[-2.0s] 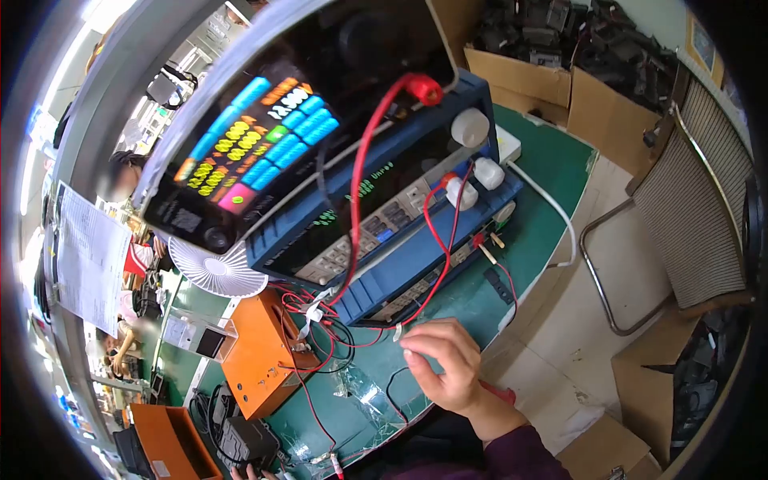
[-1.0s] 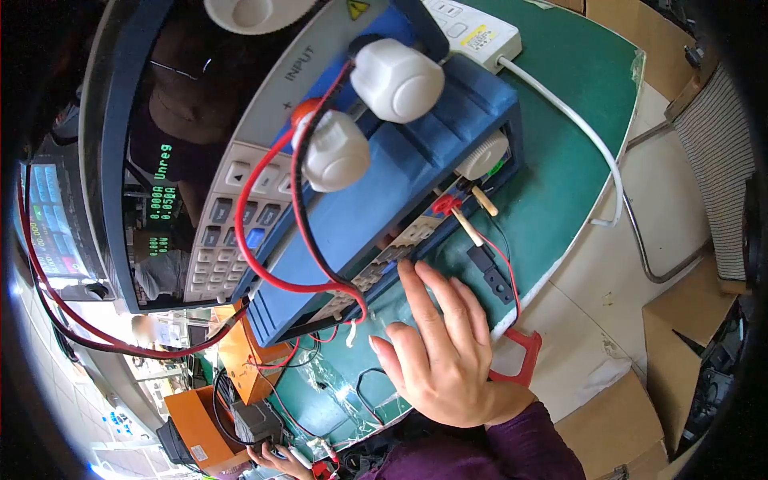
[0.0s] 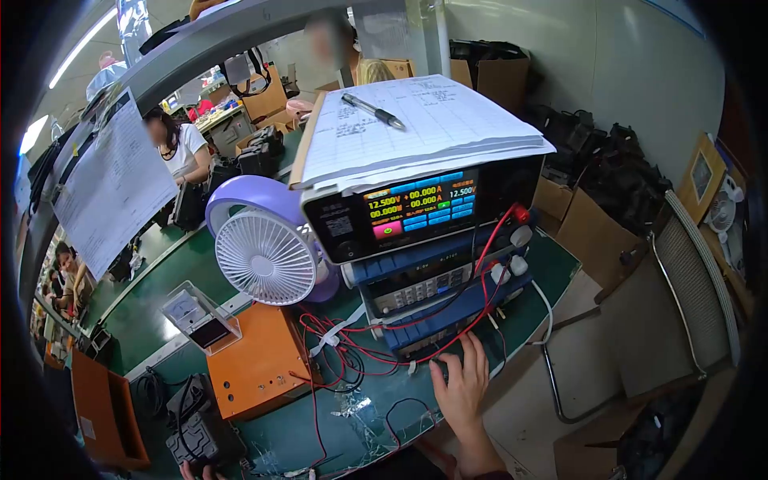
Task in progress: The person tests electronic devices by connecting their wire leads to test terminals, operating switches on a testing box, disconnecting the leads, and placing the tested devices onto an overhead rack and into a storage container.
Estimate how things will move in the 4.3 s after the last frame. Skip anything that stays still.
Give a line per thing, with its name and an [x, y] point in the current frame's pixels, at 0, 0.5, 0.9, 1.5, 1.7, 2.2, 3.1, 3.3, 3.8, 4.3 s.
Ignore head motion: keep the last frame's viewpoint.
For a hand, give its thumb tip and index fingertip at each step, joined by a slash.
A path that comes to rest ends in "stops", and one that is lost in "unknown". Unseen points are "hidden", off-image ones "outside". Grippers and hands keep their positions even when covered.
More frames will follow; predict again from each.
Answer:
left hand: [220, 472]/[208, 466] [220, 474]/[208, 467] [206, 472]/[197, 464] [218, 473]/[206, 469] [212, 473]/[196, 464] [211, 473]/[188, 466] [213, 475]/[207, 466] [214, 474]/[209, 465] stops
right hand: [433, 366]/[446, 359] [436, 366]/[445, 357] [405, 348]/[404, 341] [355, 308]/[349, 291] [349, 297]/[340, 281] [357, 288]/[341, 275] [356, 290]/[334, 279] [356, 288]/[336, 278] [358, 286]/[346, 269] [352, 282]/[348, 262]

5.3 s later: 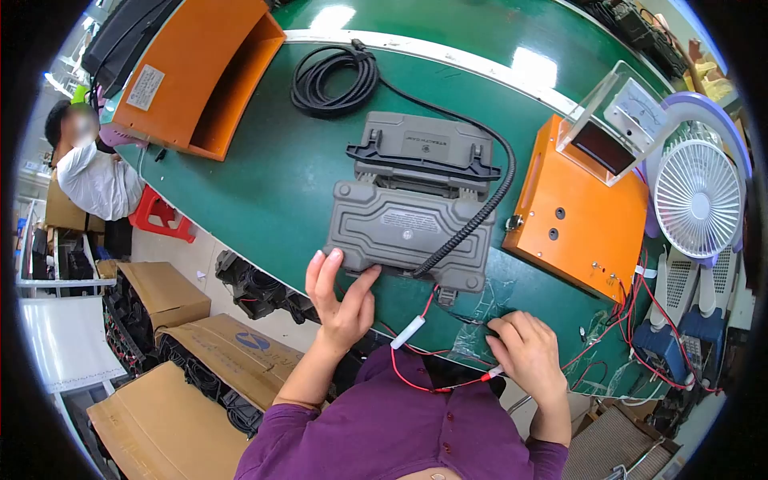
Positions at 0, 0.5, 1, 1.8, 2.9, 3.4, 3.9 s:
test leads with metal alligator clips: [494, 329] [496, 355] stops
right hand: [490, 343]/[494, 326] [587, 315]/[597, 305] [612, 277]/[618, 275] [622, 319]/[658, 289] unknown

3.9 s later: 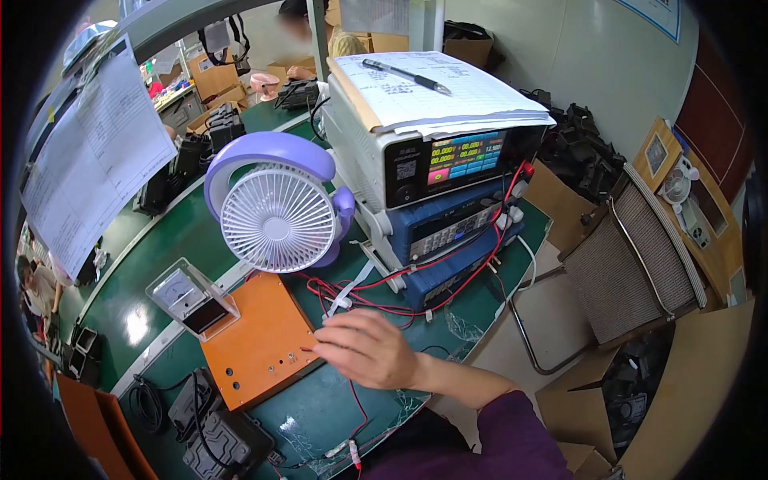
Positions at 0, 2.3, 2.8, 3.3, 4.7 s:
test leads with metal alligator clips: [336, 449] [336, 449] [336, 449] [329, 464] [348, 469]
left hand: outside/[234, 477] outside/[230, 474] outside/[246, 469] outside/[256, 479] outside
right hand: [328, 363]/[313, 350] [289, 363]/[291, 347] [311, 364]/[291, 345] [309, 475]/[299, 465] outside/[311, 479]

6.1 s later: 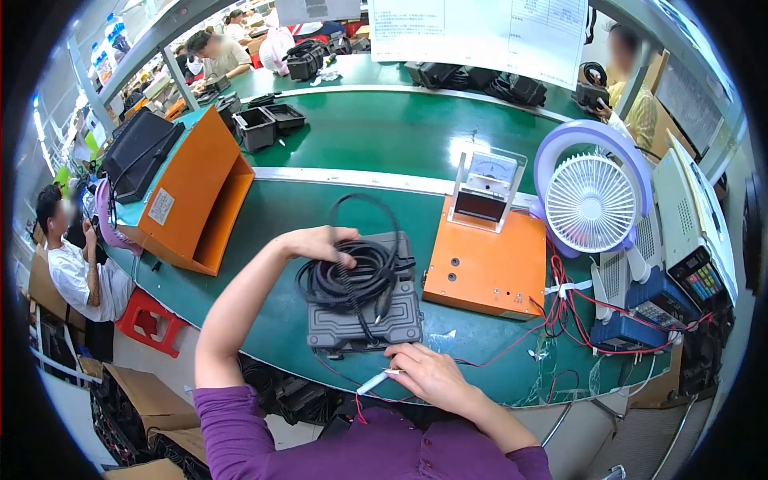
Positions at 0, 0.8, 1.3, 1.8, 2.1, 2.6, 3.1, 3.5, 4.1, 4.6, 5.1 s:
gray plastic battery case with leads: [364, 300] [179, 386] [191, 359] [222, 359] [229, 358] hidden hidden hidden hidden hidden hidden
coiled black corrugated cable: [348, 274] [187, 417] [228, 383] [244, 384] [248, 381] hidden hidden hidden hidden hidden hidden
test leads with metal alligator clips: [395, 371] [430, 364] [435, 358] [431, 356] [430, 363] [407, 372] [427, 392] [441, 390] [426, 386] [430, 398] [430, 394]
left hand: [351, 269]/[357, 249] [174, 416]/[158, 378] [212, 372]/[208, 355] [265, 375]/[264, 362] [280, 375]/[273, 359] [269, 353]/[265, 346] [283, 349]/[279, 341] [284, 348]/[281, 341] [288, 358]/[287, 350] [308, 355]/[307, 349] [303, 364]/[302, 358]
right hand: [391, 377]/[396, 369] [411, 373]/[413, 369] [413, 368]/[416, 366] [407, 366]/[412, 362] [407, 370]/[411, 366] [403, 375]/[415, 369] [433, 396]/[440, 387] [448, 391]/[456, 384] [432, 389]/[441, 382] [437, 402]/[444, 395] [435, 400]/[443, 393]

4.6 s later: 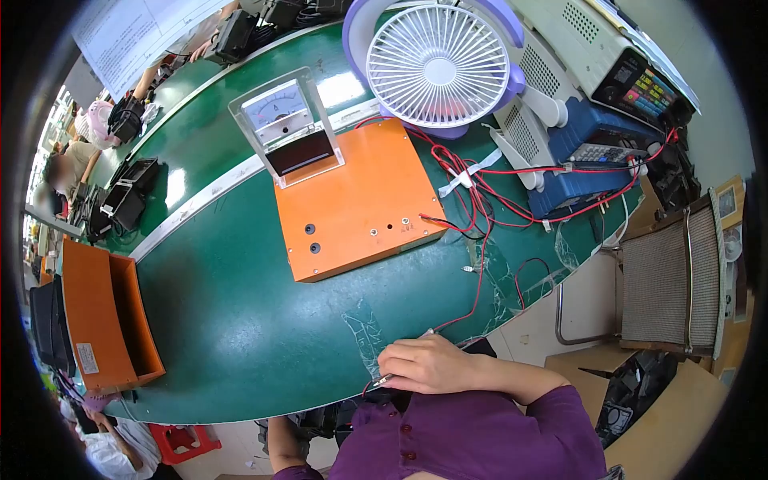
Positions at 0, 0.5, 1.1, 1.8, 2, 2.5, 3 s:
test leads with metal alligator clips: [383, 379] [379, 377] [377, 380] [485, 189] [474, 189] [478, 201] [481, 201]
left hand: [283, 380]/[280, 374] [286, 390]/[283, 384] [297, 385]/[294, 379] [319, 396]/[315, 392] [321, 401]/[318, 398] [325, 410]/[322, 408] [327, 417]/[324, 415]
right hand: [387, 385]/[391, 373] [384, 385]/[388, 373] [381, 386]/[387, 373] [485, 198]/[494, 190] [472, 195]/[483, 183] [480, 200]/[475, 176] [485, 201]/[484, 187]

